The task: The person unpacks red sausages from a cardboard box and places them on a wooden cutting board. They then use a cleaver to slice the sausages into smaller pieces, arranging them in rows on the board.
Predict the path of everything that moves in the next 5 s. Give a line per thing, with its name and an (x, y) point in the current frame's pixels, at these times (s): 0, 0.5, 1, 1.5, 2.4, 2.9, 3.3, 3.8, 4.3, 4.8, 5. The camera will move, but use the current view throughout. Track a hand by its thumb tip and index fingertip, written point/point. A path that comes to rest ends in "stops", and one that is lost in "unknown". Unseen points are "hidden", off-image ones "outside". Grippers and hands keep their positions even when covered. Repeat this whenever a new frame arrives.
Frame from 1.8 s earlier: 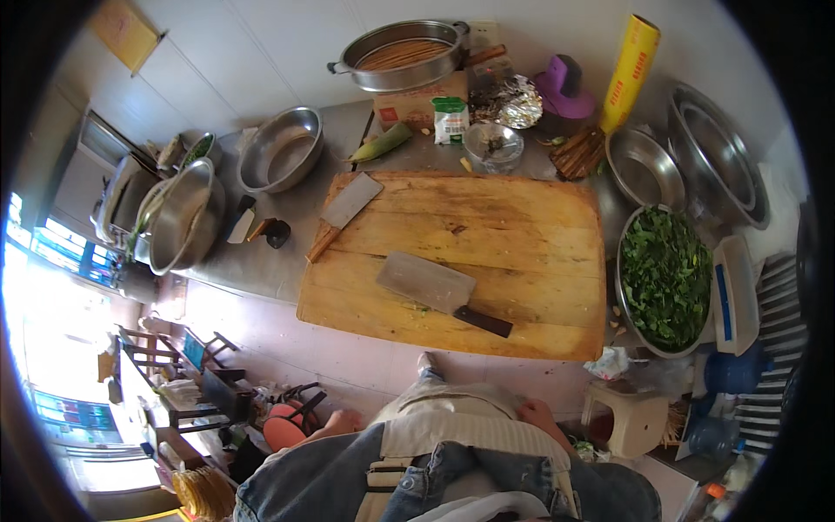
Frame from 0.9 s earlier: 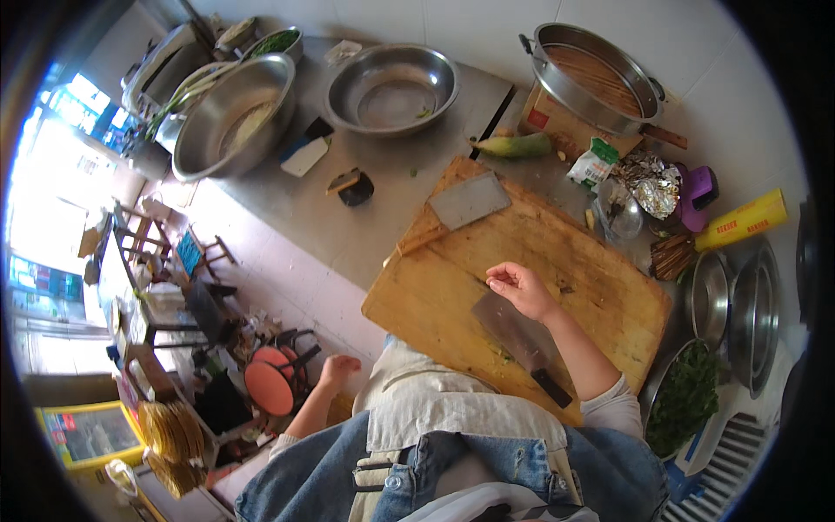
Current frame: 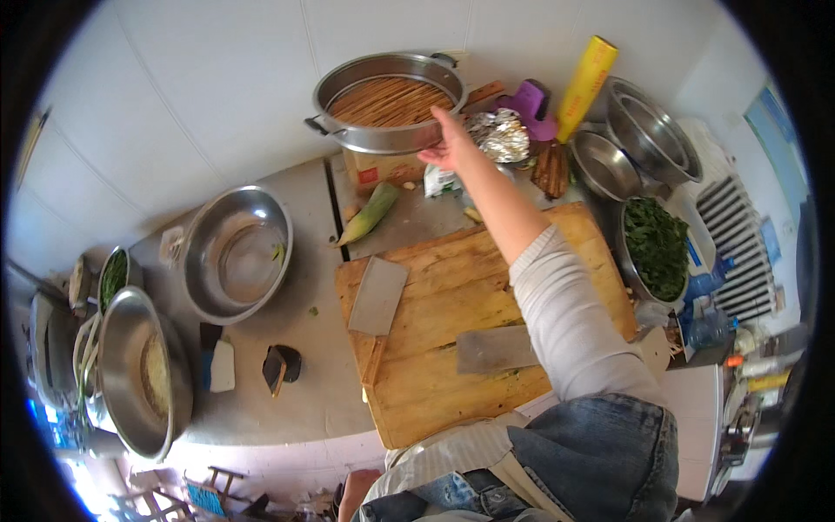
metal steamer with bamboo mat: (388, 103) (286, 141) (221, 246) (231, 251) (223, 259) stops
open-top cardboard box of odds and ends: (391, 159) (391, 159) (391, 159) (391, 159) (391, 113) (395, 96) (395, 165) (421, 260) (417, 282) stops
red sausage: hidden hidden hidden hidden hidden hidden hidden (433, 227) (443, 284) (382, 341) (362, 388)
red sausage: hidden hidden hidden hidden hidden hidden hidden hidden (446, 300) (397, 335) (380, 378)
left hand: (377, 471)/(383, 476) (317, 398)/(310, 378) (201, 304)/(206, 303) (207, 304)/(214, 315) (225, 323)/(207, 319) (345, 265)/(334, 252) (394, 202)/(403, 183) (419, 260)/(416, 248) (446, 307)/(430, 304) (386, 367)/(390, 368) (367, 402)/(371, 403)
right hand: (433, 110)/(436, 134) (353, 148)/(358, 154) (263, 236)/(281, 238) (389, 249)/(387, 249) (400, 118)/(395, 133) (423, 115)/(413, 125) (438, 183)/(428, 185) (459, 278)/(450, 272) (455, 309)/(459, 303) (452, 302)/(445, 305) (454, 298)/(449, 300)

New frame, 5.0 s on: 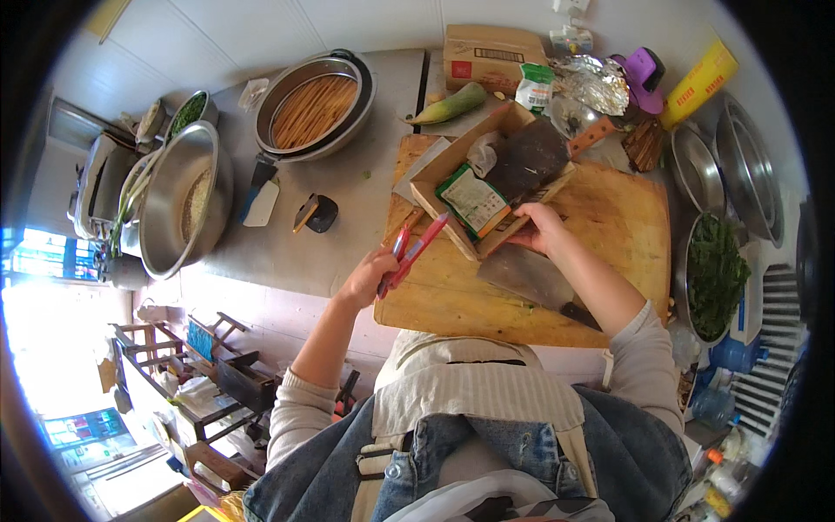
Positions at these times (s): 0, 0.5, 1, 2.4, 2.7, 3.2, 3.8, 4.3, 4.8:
open-top cardboard box of odds and ends: (491, 179) (547, 155) (626, 177) (634, 159) stops
red sausage: (397, 253) (389, 285) (422, 258) (433, 266) stops
red sausage: (417, 251) (401, 272) (432, 259) (429, 252) stops
left hand: (395, 268)/(399, 272) (393, 304)/(405, 285) (436, 269)/(429, 273) (426, 280)/(415, 258) (427, 284)/(416, 259) stops
right hand: (516, 209)/(510, 211) (575, 190)/(574, 191) (642, 204)/(632, 212) (527, 72)/(542, 66) (532, 50)/(540, 57) (549, 44)/(553, 52) (519, 75)/(532, 77) (472, 60)/(484, 62) (477, 39)/(467, 38)

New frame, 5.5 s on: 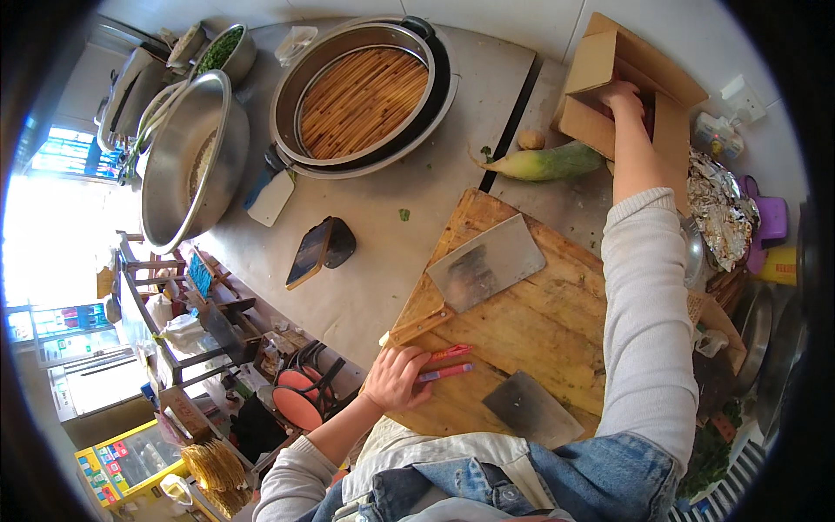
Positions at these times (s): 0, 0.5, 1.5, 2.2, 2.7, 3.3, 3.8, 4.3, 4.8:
red sausage: (446, 373) (447, 371) (453, 364) (448, 396) stops
red sausage: (447, 354) (446, 353) (452, 357) (454, 389) stops
bunch of red sausages: hidden (624, 92) (516, 321) (477, 357) stops
bunch of red sausages: hidden hidden hidden hidden hidden hidden hidden (677, 69) (467, 336)
left hand: (428, 384)/(428, 356) (429, 384)/(428, 355) (430, 380)/(436, 358) (442, 394)/(456, 358) (438, 398)/(453, 363) (437, 400)/(450, 367) (437, 398)/(450, 366) (440, 396)/(450, 362) (444, 390)/(428, 339)
right hand: (592, 76)/(635, 89) (604, 87)/(615, 86) (527, 351)/(522, 311) (615, 160)/(622, 134) (621, 100)/(627, 107) (588, 88)/(608, 82) (588, 78)/(609, 72) (635, 69)/(657, 67) (492, 370)/(480, 329)

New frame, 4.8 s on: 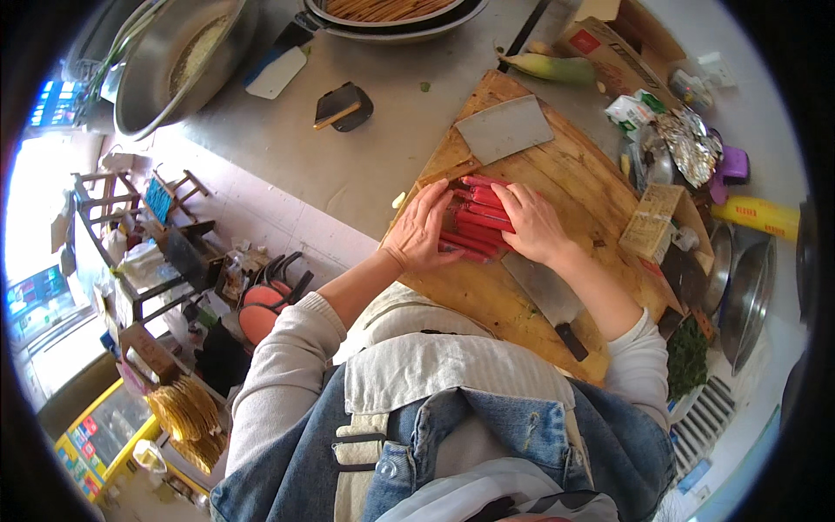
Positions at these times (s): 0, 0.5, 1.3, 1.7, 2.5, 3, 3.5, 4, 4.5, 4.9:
open-top cardboard box of odds and ends: (668, 235) (668, 235) (668, 235) (668, 235) (668, 235) (668, 235) (668, 245) (688, 195) (628, 30) (634, 94)
cardboard sausage carton with flaps: (620, 52) (620, 52) (620, 52) (620, 52) (613, 52) (603, 56) stops
bunch of red sausages: (485, 194) (498, 192) (506, 197) stops
left hand: (460, 253)/(452, 193) (461, 251)/(460, 195) (452, 243)/(453, 194) (453, 247)/(453, 199) (451, 249)/(449, 207) (450, 245)/(453, 203) (448, 241)/(452, 199) (452, 242)/(454, 200) stops
right hand: (507, 231)/(497, 188) (501, 232)/(503, 204) (670, 277)/(668, 283) (622, 116)/(643, 91) (599, 31)/(622, 18) (599, 82)/(605, 68) (667, 287)/(650, 284) (686, 239)/(672, 236) (648, 48)/(630, 49) (598, 80)/(588, 78)

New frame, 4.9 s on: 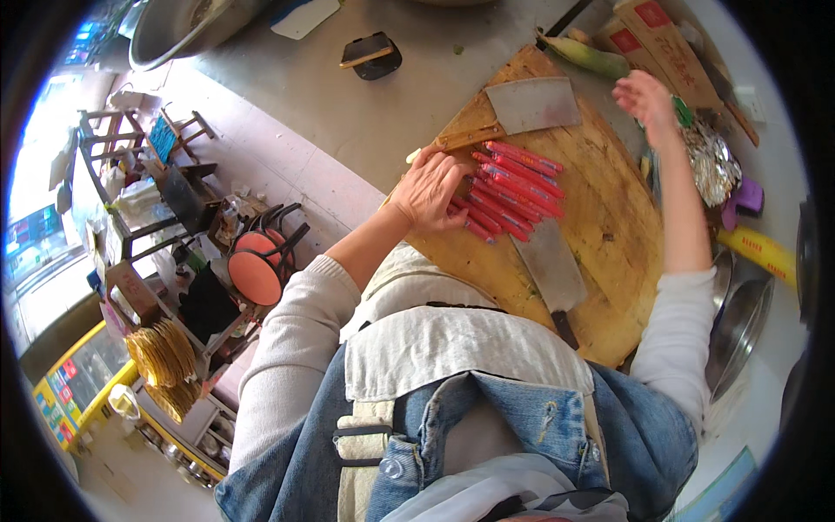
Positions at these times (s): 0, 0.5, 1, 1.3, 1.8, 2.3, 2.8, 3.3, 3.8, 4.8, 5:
red sausage: (475, 228) (448, 212) (447, 232) (483, 253) (496, 271) (483, 263) (473, 249) (520, 262) (507, 263) (503, 281) (504, 291)
red sausage: (481, 219) (481, 219) (481, 219) (481, 219) (481, 219) (481, 219) (481, 219) (473, 210) (479, 254) (485, 275) (487, 283)
left hand: (464, 212)/(468, 172) (427, 199)/(434, 189) (444, 224)/(451, 211) (466, 246)/(481, 229) (477, 249)/(496, 232) (469, 239)/(484, 228) (460, 226)/(472, 223) (443, 202)/(446, 192) (472, 251)/(474, 242) (500, 261)/(501, 254) (503, 267)/(504, 262)
right hand: (634, 78)/(624, 74) (465, 232)/(471, 218) (452, 246)/(457, 240) (481, 261)/(482, 260) (505, 270)/(498, 267) (497, 260)/(482, 255) (475, 263)/(481, 255) (509, 268)/(518, 267) (493, 275)/(504, 264) (477, 296)/(495, 288) (482, 311)/(497, 309)

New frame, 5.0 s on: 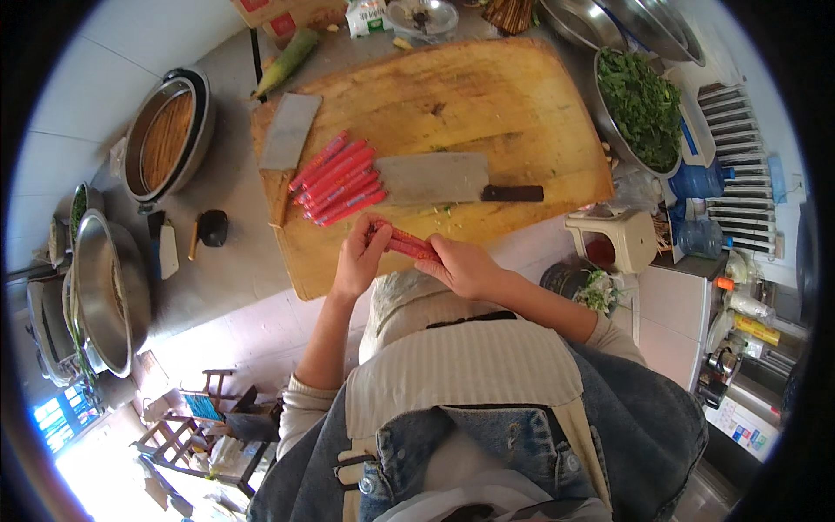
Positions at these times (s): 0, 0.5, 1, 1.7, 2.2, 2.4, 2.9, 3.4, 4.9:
red sausage: (407, 239) (513, 257) (559, 263) (537, 237) hidden hidden hidden hidden hidden
red sausage: (404, 249) (523, 264) (561, 278) (529, 259) hidden hidden hidden hidden hidden
black-handled cleaver: (437, 179) (437, 179) (437, 179) (437, 179) (437, 179) (437, 179) (437, 179) (437, 179) (473, 162)
stainless steel fridge door: hidden hidden (421, 238) (438, 267) (428, 290) (424, 283) (420, 283) (428, 274) hidden
left hand: (387, 228)/(388, 225) (424, 255)/(459, 238) (464, 213)/(483, 195) (507, 228)/(492, 231) (511, 284)/(492, 269) (515, 288)/(494, 273) (515, 287)/(491, 274) (524, 262)/(495, 247) (380, 226)/(362, 190)
right hand: (418, 269)/(435, 253) (535, 274)/(533, 261) (578, 275)/(579, 270) (552, 254)/(551, 257) (444, 194)/(452, 201) (424, 175)/(431, 182) (422, 169)/(429, 175) (544, 257)/(538, 248) (523, 212)/(525, 210)

